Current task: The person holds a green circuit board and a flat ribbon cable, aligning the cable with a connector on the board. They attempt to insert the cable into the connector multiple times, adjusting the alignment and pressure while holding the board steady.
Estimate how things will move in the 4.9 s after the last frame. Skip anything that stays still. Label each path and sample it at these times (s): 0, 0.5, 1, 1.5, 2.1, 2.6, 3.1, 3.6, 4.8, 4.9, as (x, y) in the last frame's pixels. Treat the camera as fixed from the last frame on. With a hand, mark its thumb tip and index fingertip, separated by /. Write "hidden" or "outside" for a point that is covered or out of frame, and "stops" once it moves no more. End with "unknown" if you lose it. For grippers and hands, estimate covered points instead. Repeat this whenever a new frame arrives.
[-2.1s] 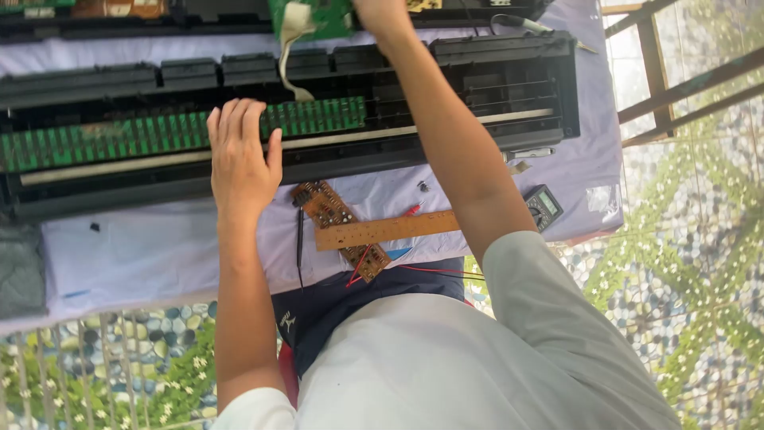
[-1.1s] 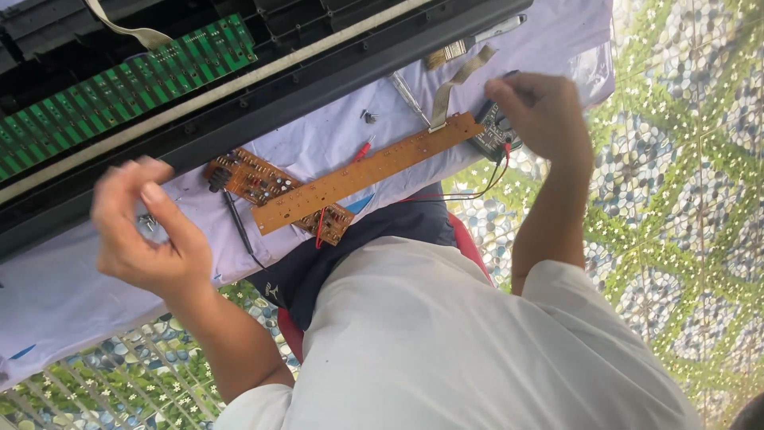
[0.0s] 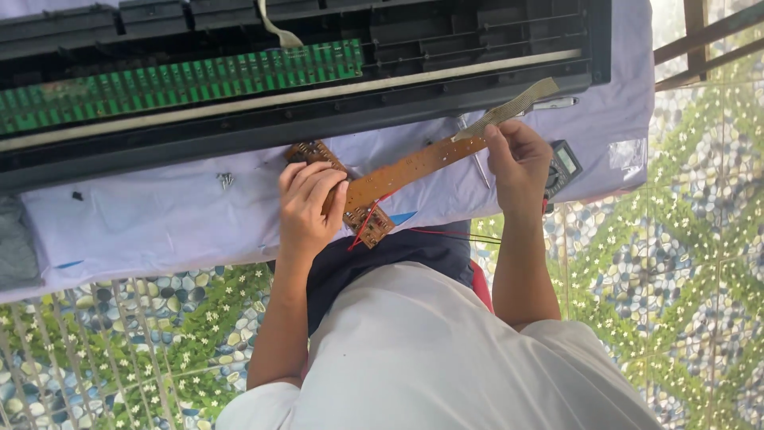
long orange circuit strip with flat ribbon cable: (406, 171) (375, 174) (379, 144) (368, 158) (362, 163) (359, 176) (356, 180) (356, 185) (348, 192) (349, 194)
left hand: (347, 180)/(346, 174) (257, 150)/(267, 138) (251, 113)/(251, 98) outside outside outside outside outside outside outside
right hand: (491, 127)/(489, 131) (472, 69)/(462, 89) (445, 27)/(441, 10) (446, 34)/(433, 33) (444, 36)/(436, 58) (442, 43)/(429, 53) (432, 36)/(424, 66) (414, 20)/(410, 54) (418, 22)/(402, 35) (419, 22)/(403, 42)

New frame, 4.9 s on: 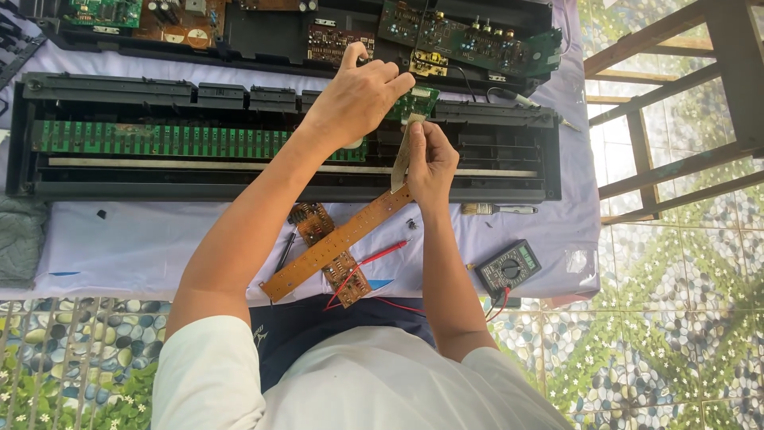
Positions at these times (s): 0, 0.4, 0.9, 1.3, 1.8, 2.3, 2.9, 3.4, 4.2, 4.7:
square green circuit board: (408, 103) (405, 117) (394, 122) (390, 124) (384, 125) (374, 103) (352, 98) (347, 101) stops
long orange circuit strip with flat ribbon cable: (340, 240) (341, 244) (337, 246) (333, 247) (331, 248) (328, 252) (327, 255) (325, 256) (322, 265) (323, 265)
left hand: (386, 84)/(399, 92) (385, 97)/(396, 105) (380, 102)/(390, 111) (377, 102)/(388, 111) (375, 102)/(386, 111) (377, 87)/(377, 86) (359, 70)/(344, 85) (358, 69)/(342, 85) (364, 69)/(339, 86) (364, 72)/(341, 87)
right hand: (418, 126)/(405, 138) (419, 127)/(413, 150) (413, 130)/(412, 155) (409, 129)/(408, 156) (406, 131)/(407, 157) (404, 139)/(405, 165) (396, 142)/(402, 167) (391, 147)/(402, 171) stops

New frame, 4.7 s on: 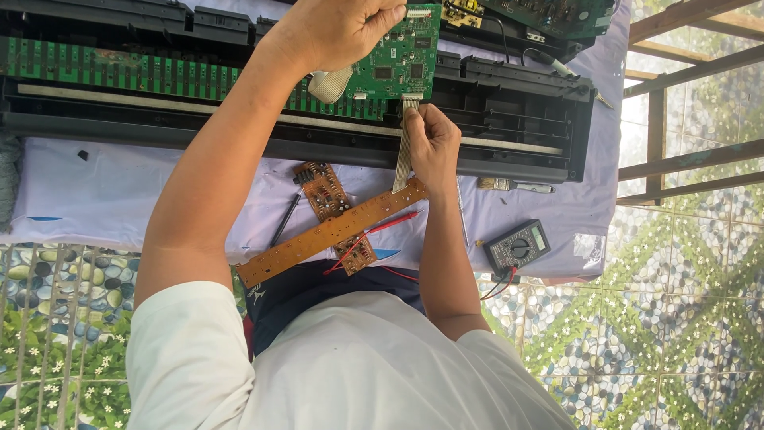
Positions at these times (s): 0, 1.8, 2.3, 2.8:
right hand: (412, 110)/(422, 138) (412, 110)/(408, 135) (413, 111)/(407, 134) (420, 119)/(418, 138)

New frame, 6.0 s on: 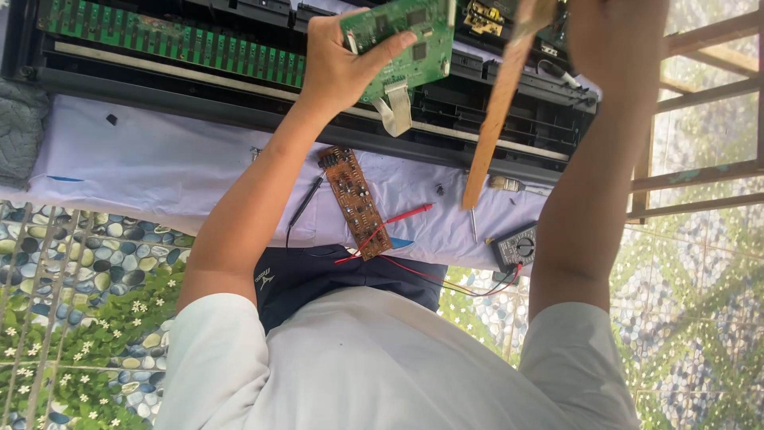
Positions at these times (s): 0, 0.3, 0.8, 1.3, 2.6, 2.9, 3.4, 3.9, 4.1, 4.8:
square green circuit board: (400, 43) (401, 65) (370, 88) (352, 84) (395, 102) (403, 115) (400, 117) (403, 115) (403, 116) (400, 123)
long orange circuit strip with flat ribbon cable: (494, 113) (472, 137) (457, 191) (458, 194) (457, 218) (453, 221) (448, 223) (453, 232) (465, 238) (461, 239)
left hand: (409, 37)/(388, 55) (408, 62)/(404, 61) (385, 84)/(375, 86) (358, 65)/(334, 99) (418, 119)/(422, 50) (422, 129)/(412, 75) (417, 135)/(419, 77) (422, 135)/(419, 79) (422, 133)/(419, 83) (414, 132)/(424, 78)
right hand: outside/(583, 12) (493, 17)/(486, 33) (421, 81)/(420, 91) (425, 86)/(423, 86) (439, 138)/(448, 166) (439, 155)/(435, 170) (439, 160)/(433, 166) (427, 167)/(421, 172) (398, 192)/(405, 191) (435, 173)/(428, 187)

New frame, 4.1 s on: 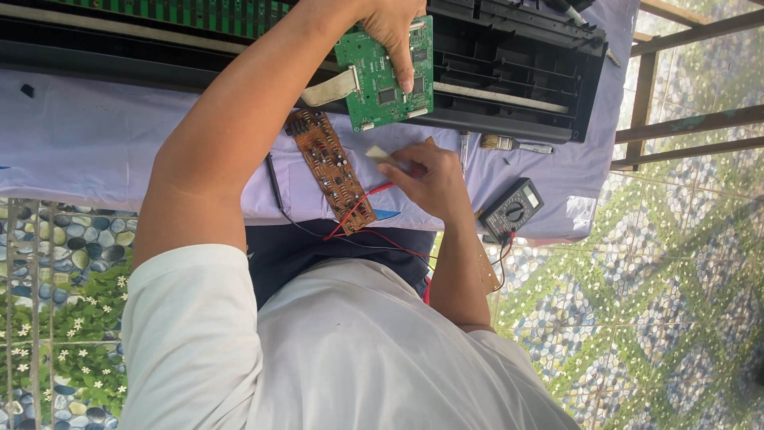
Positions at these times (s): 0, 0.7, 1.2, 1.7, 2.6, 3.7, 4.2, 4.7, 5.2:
square green circuit board: (386, 74) (383, 80) (399, 117) (401, 81) stops
long orange circuit strip with flat ribbon cable: (457, 215) (453, 215) (446, 207) (450, 212) (439, 231) stops
left hand: (408, 94)/(403, 31) (399, 91)/(409, 23) (447, 76)/(470, 43) (460, 143)/(440, 137) (443, 153)/(438, 168) stops
right hand: (383, 167)/(390, 164) (424, 142)/(416, 159) (443, 139)/(433, 159) (469, 145)/(450, 154) (451, 155)/(454, 151) (451, 157)/(450, 154) (446, 159)/(451, 156) (453, 159)/(451, 161) (449, 149)/(449, 153)

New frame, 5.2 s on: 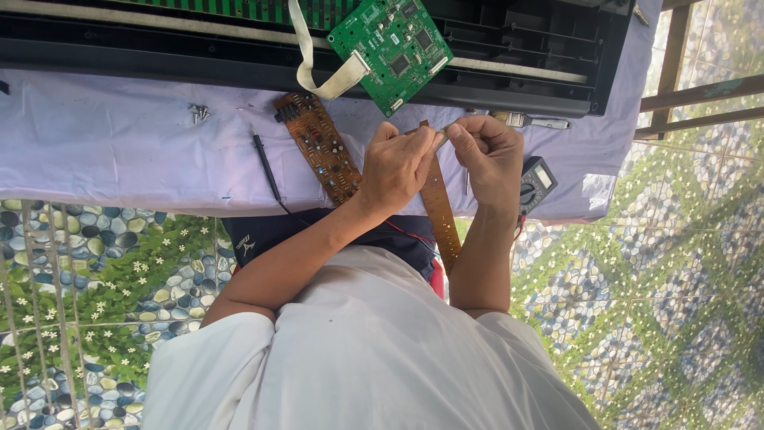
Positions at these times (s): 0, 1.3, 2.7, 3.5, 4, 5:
square green circuit board: (390, 53) (390, 53) (390, 53) (392, 44) (398, 58) (362, 73)
left hand: (440, 136)/(434, 150) (451, 123)/(437, 145) (413, 122)/(417, 144) (382, 96)/(384, 105) (372, 106)/(379, 131) (367, 104)/(377, 122)
right hand: (451, 126)/(451, 130) (466, 117)/(460, 116) (424, 141)/(426, 136) (411, 124)/(407, 123) (443, 105)/(445, 106) (419, 123)/(417, 127)

